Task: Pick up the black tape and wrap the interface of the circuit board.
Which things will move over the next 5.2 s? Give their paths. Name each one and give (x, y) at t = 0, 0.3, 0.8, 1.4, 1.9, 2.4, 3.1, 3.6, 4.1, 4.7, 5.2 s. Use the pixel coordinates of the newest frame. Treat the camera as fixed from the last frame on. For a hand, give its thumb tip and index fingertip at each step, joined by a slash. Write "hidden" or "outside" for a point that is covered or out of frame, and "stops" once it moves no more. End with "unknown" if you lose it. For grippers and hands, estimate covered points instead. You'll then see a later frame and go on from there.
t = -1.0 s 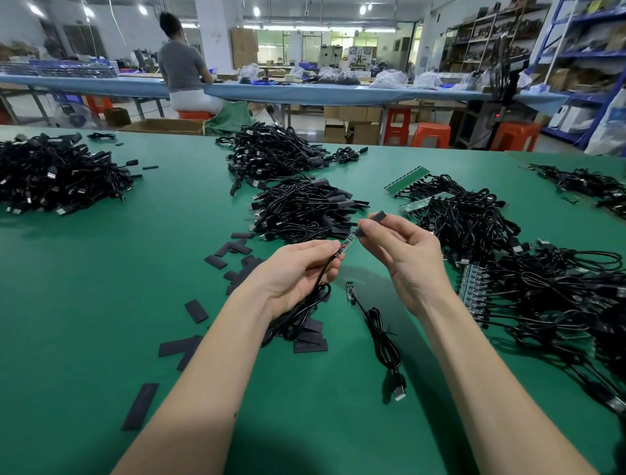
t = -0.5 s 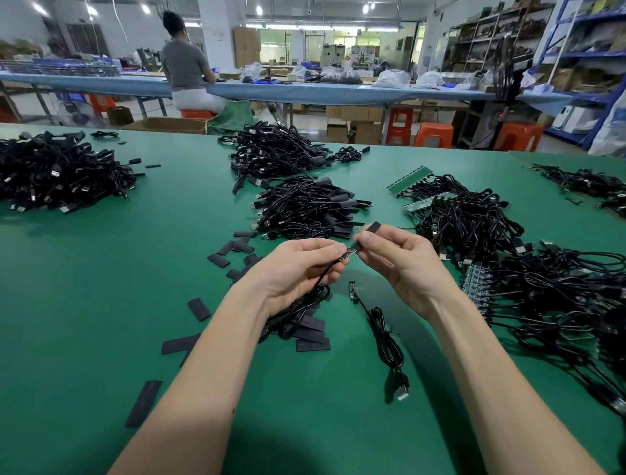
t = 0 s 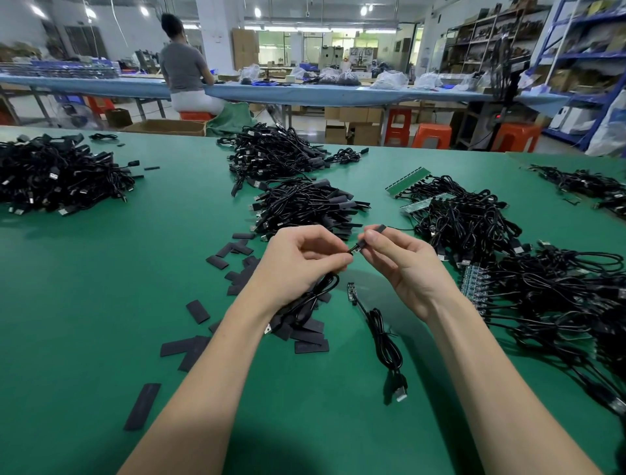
black USB cable with small circuit board: (313, 297) (313, 301) (318, 295) (321, 292) (321, 291) (320, 290) (326, 290) (319, 208) (318, 211) hidden hidden
flat black tape sleeve: (373, 235) (373, 235) (368, 234) (369, 237) (365, 237) (360, 237) (374, 236) hidden hidden hidden hidden
black USB cable with small circuit board: (384, 343) (384, 343) (384, 343) (384, 343) (384, 343) (384, 343) (384, 343) (384, 343) (386, 342) (374, 325) (331, 313)
left hand: (349, 262)/(346, 254) (352, 263)/(350, 262) (352, 255)/(345, 250) (353, 254)/(353, 250) (352, 253)/(350, 249) (350, 251)/(347, 249) (356, 263)/(353, 254) (340, 211)/(345, 208) (332, 222)/(335, 217) (371, 253)/(371, 253) (329, 242)/(321, 239)
right hand: (369, 236)/(364, 232) (368, 238)/(362, 234) (363, 237)/(356, 233) (366, 235)/(359, 235) (361, 237)/(353, 237) (361, 228)/(364, 216) (378, 230)/(382, 227) (378, 253)/(374, 252) (347, 291)/(365, 290) (360, 268)/(363, 268) (326, 284)/(312, 272)

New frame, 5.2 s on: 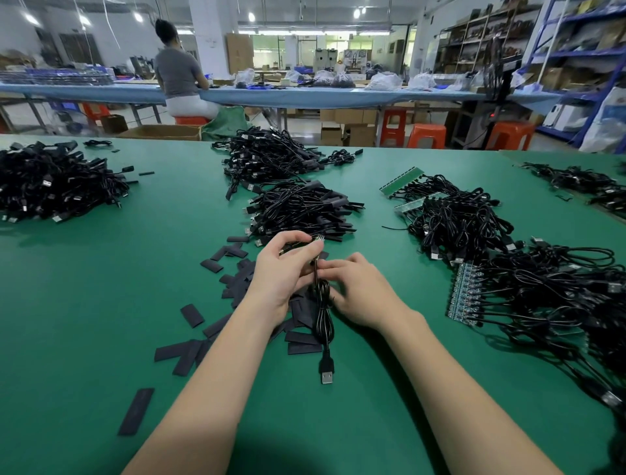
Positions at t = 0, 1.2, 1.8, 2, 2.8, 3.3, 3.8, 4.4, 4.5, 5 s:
black USB cable with small circuit board: (323, 313) (331, 312) (325, 320) (320, 326) (330, 322) (319, 308) stops
flat black tape sleeve: hidden (372, 232) (373, 235) (370, 238) (362, 245) (368, 246) (368, 249) (363, 252) (363, 251) (358, 253)
left hand: (322, 243)/(314, 240) (339, 257)/(343, 251) (340, 262)/(346, 256) (339, 270)/(349, 263) (349, 274)/(346, 261) (348, 269)/(349, 266) (348, 270)/(347, 265) (348, 271)/(347, 267) (347, 270)/(347, 266) (347, 272)/(344, 264)
right hand: (320, 285)/(307, 273) (369, 234)/(368, 226) (367, 240)/(366, 232) (368, 246)/(364, 235) (359, 252)/(354, 242) (367, 245)/(363, 246) (366, 251)/(359, 249) (358, 257)/(349, 254) stops

